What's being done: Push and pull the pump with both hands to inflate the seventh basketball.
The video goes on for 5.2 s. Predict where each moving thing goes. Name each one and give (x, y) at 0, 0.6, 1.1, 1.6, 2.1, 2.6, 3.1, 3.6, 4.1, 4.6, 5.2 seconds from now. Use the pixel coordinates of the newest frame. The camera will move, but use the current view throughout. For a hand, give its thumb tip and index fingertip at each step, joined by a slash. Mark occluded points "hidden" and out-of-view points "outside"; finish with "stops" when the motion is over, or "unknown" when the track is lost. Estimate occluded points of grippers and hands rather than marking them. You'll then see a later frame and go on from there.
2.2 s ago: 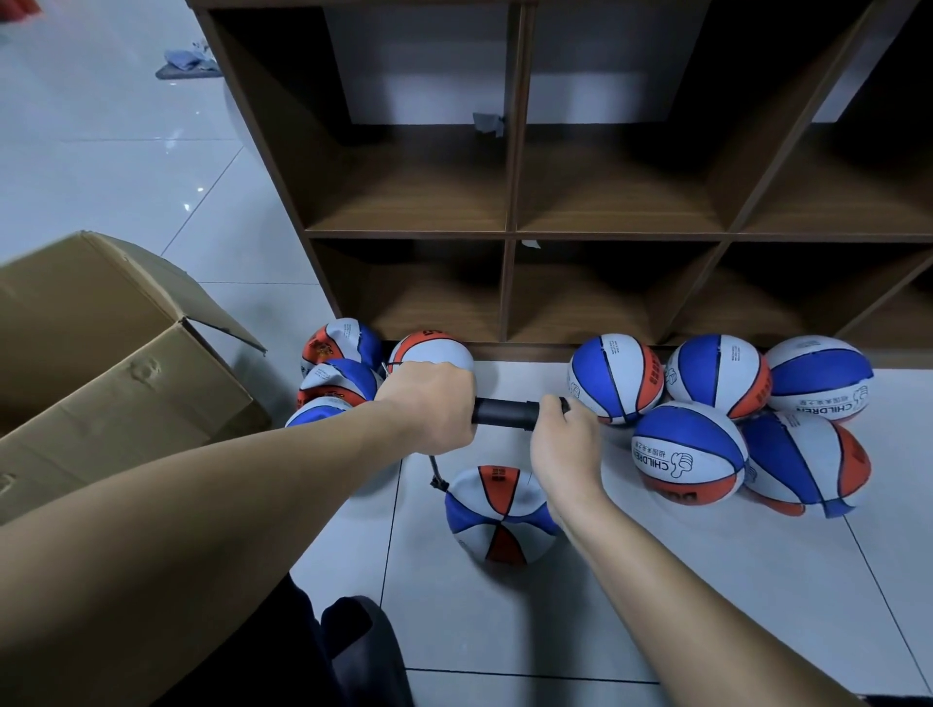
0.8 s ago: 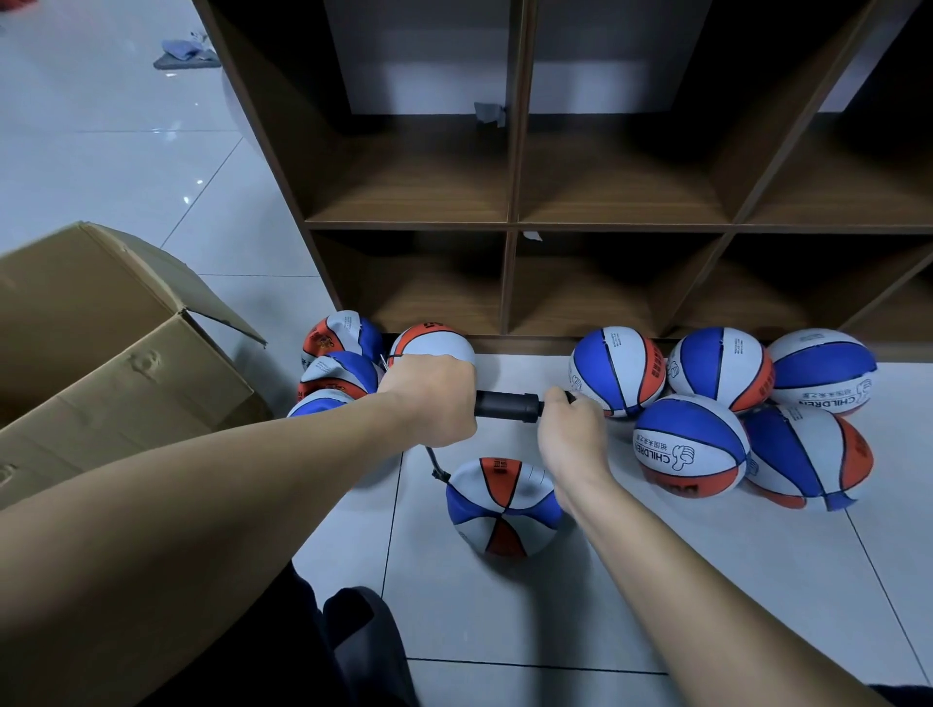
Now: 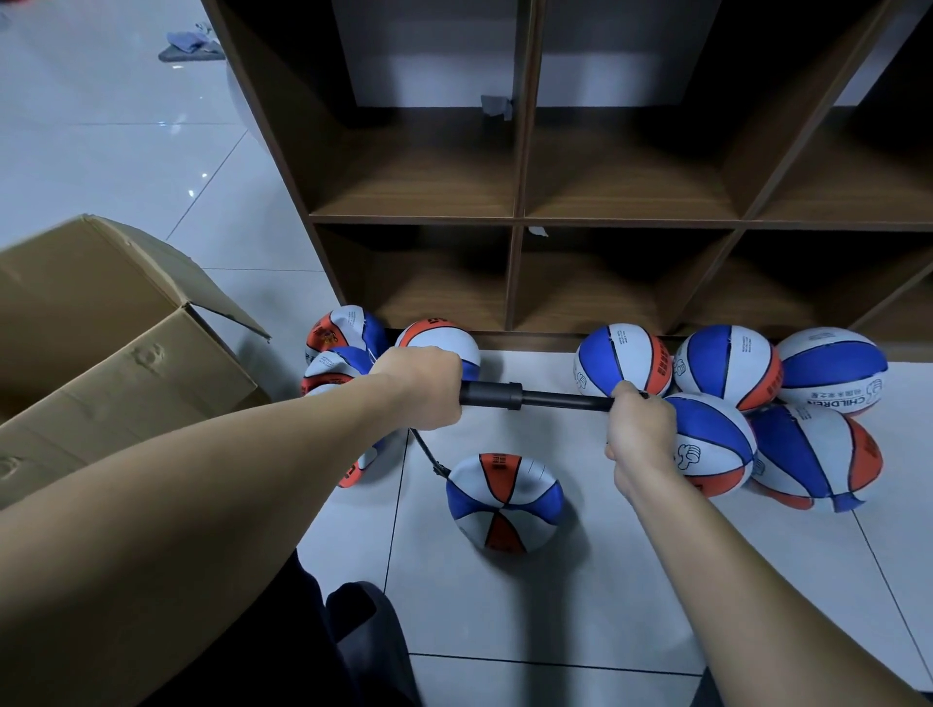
left hand: (442, 396)/(437, 401) (453, 404)/(453, 404) (457, 408)/(457, 411) (445, 396)/(439, 403) (453, 398)/(450, 403) (465, 407)/(464, 409) (442, 394)/(437, 398) (459, 399)/(457, 402) (471, 405)/(475, 401) (450, 394)/(448, 400) (452, 406)/(451, 408)
right hand: (620, 401)/(630, 413) (578, 398)/(573, 415) (556, 405)/(555, 422) (623, 403)/(632, 415) (583, 393)/(581, 412) (562, 400)/(559, 417) (624, 395)/(640, 405) (593, 391)/(595, 411) (570, 395)/(569, 413) (605, 397)/(619, 405) (597, 402)/(588, 419)

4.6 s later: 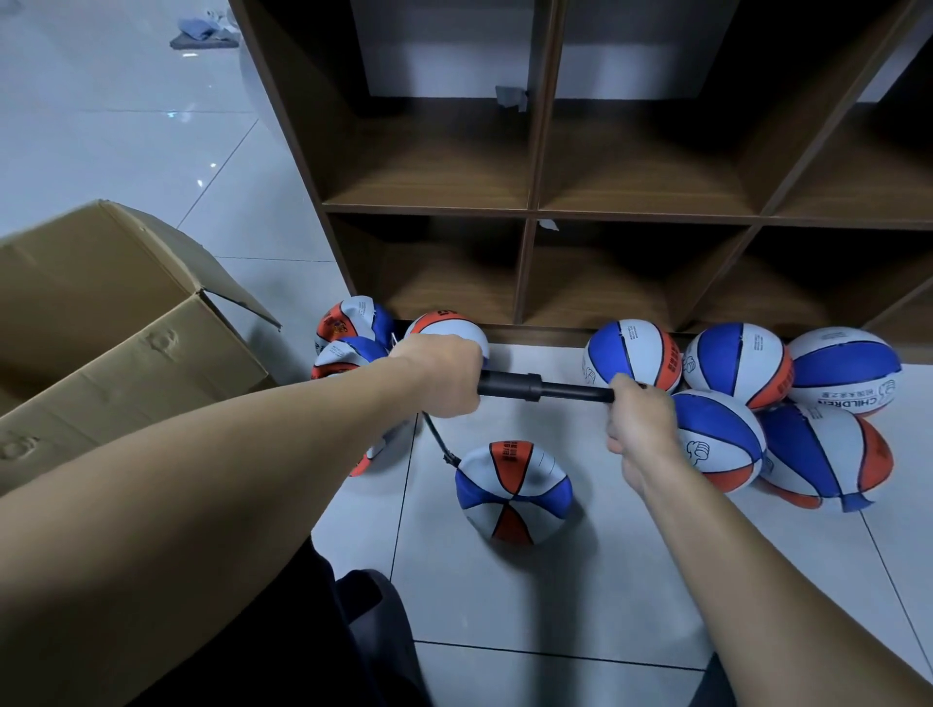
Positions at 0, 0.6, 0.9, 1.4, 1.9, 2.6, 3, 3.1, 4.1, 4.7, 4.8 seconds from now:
left hand: (461, 385)/(459, 391) (463, 397)/(461, 399) (471, 395)/(469, 399) (482, 395)/(479, 397) (462, 389)/(457, 392) (473, 400)/(469, 401) (483, 397)/(476, 397) (483, 395)/(473, 398) (477, 398)/(470, 399) (471, 395)/(467, 400) (456, 388)/(453, 393)
right hand: (616, 392)/(631, 399) (608, 396)/(599, 412) (593, 394)/(588, 411) (576, 383)/(580, 400) (625, 382)/(634, 399) (583, 389)/(580, 408) (570, 381)/(571, 398) (581, 382)/(585, 397) (582, 399)/(578, 415) (582, 397)/(591, 410) (605, 398)/(613, 410)

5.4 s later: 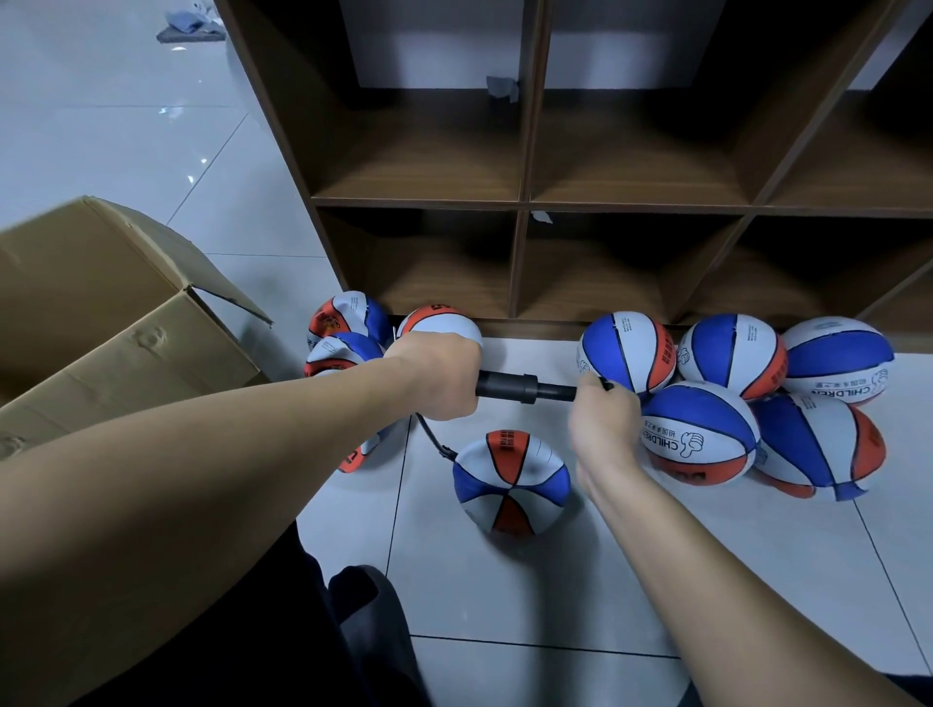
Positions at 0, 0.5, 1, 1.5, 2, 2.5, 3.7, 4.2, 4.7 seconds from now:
left hand: (457, 383)/(453, 389) (472, 390)/(467, 392) (459, 391)/(452, 393) (450, 384)/(445, 389) (467, 388)/(465, 392) (473, 398)/(469, 398) (461, 389)/(457, 392) (473, 397)/(468, 397) (450, 397)/(441, 395)
right hand: (593, 383)/(592, 403) (566, 387)/(561, 405) (589, 389)/(601, 403) (602, 386)/(601, 404) (579, 390)/(573, 406) (560, 397)/(560, 413) (580, 387)/(572, 404) (562, 392)/(559, 406) (616, 398)/(627, 409)

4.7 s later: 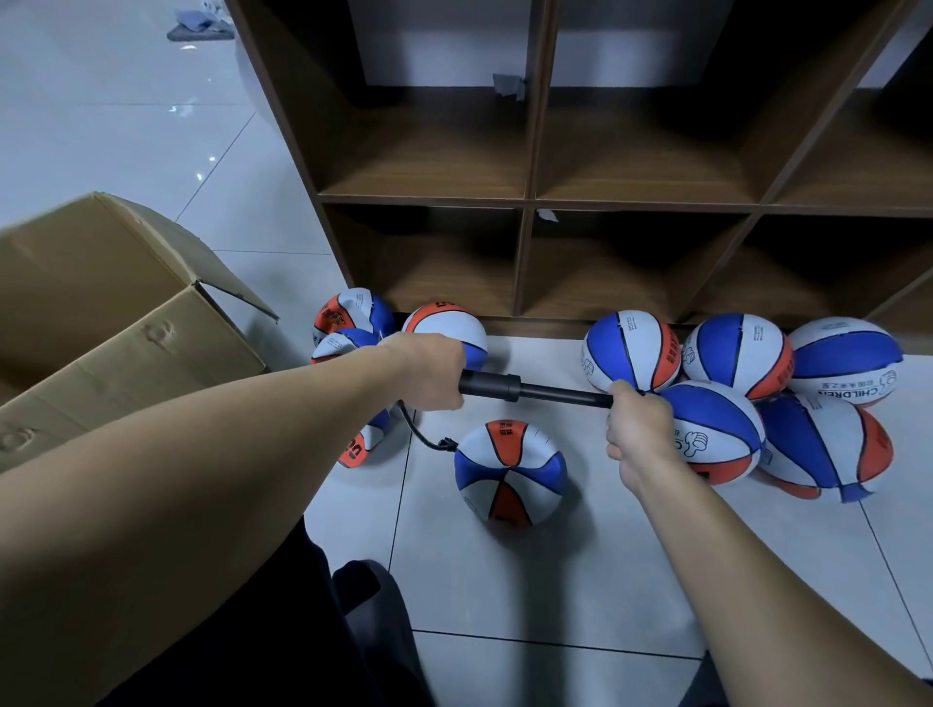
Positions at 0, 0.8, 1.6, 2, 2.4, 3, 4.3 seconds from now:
left hand: (454, 393)/(445, 391) (476, 384)/(468, 388) (449, 401)/(438, 393) (458, 374)/(456, 380) (469, 382)/(467, 386) (470, 383)/(460, 388) (482, 391)/(477, 391)
right hand: (620, 396)/(631, 406) (579, 374)/(578, 392) (612, 396)/(624, 409) (602, 386)/(595, 402) (580, 384)/(570, 399) (586, 386)/(590, 405) (570, 385)/(561, 402)

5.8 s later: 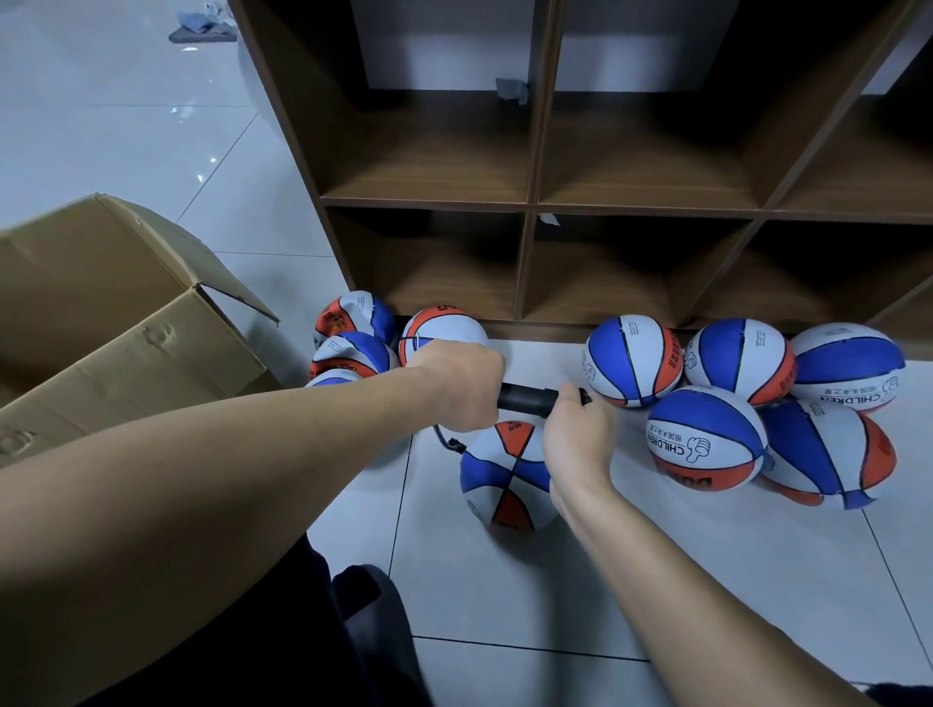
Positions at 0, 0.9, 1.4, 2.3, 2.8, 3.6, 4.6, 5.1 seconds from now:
left hand: (478, 395)/(474, 398) (453, 389)/(452, 394) (468, 395)/(468, 397) (451, 394)/(442, 396) (459, 392)/(452, 398) (476, 402)/(463, 399) (473, 396)/(467, 400) (483, 401)/(469, 399)
right hand: (573, 391)/(557, 403) (604, 396)/(595, 411) (573, 399)/(564, 413) (611, 398)/(621, 411) (579, 402)/(576, 416) (576, 393)/(577, 409) (575, 391)/(571, 408) (566, 386)/(573, 403)

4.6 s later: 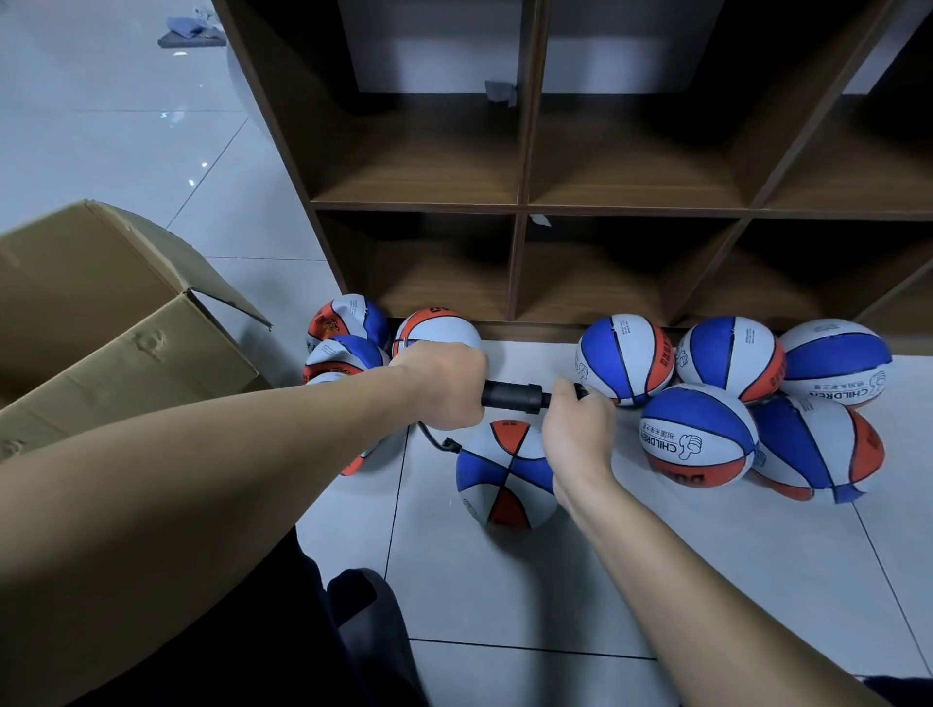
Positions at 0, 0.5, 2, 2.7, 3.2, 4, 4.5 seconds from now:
left hand: (466, 398)/(460, 401) (476, 402)/(462, 400) (470, 403)/(463, 409) (446, 398)/(443, 402) (464, 406)/(461, 408) (455, 387)/(443, 395) (471, 397)/(461, 402)
right hand: (567, 390)/(562, 407) (558, 386)/(565, 403) (558, 387)/(563, 409) (575, 394)/(577, 416) (556, 388)/(556, 413) (602, 383)/(604, 406) (559, 380)/(553, 406)

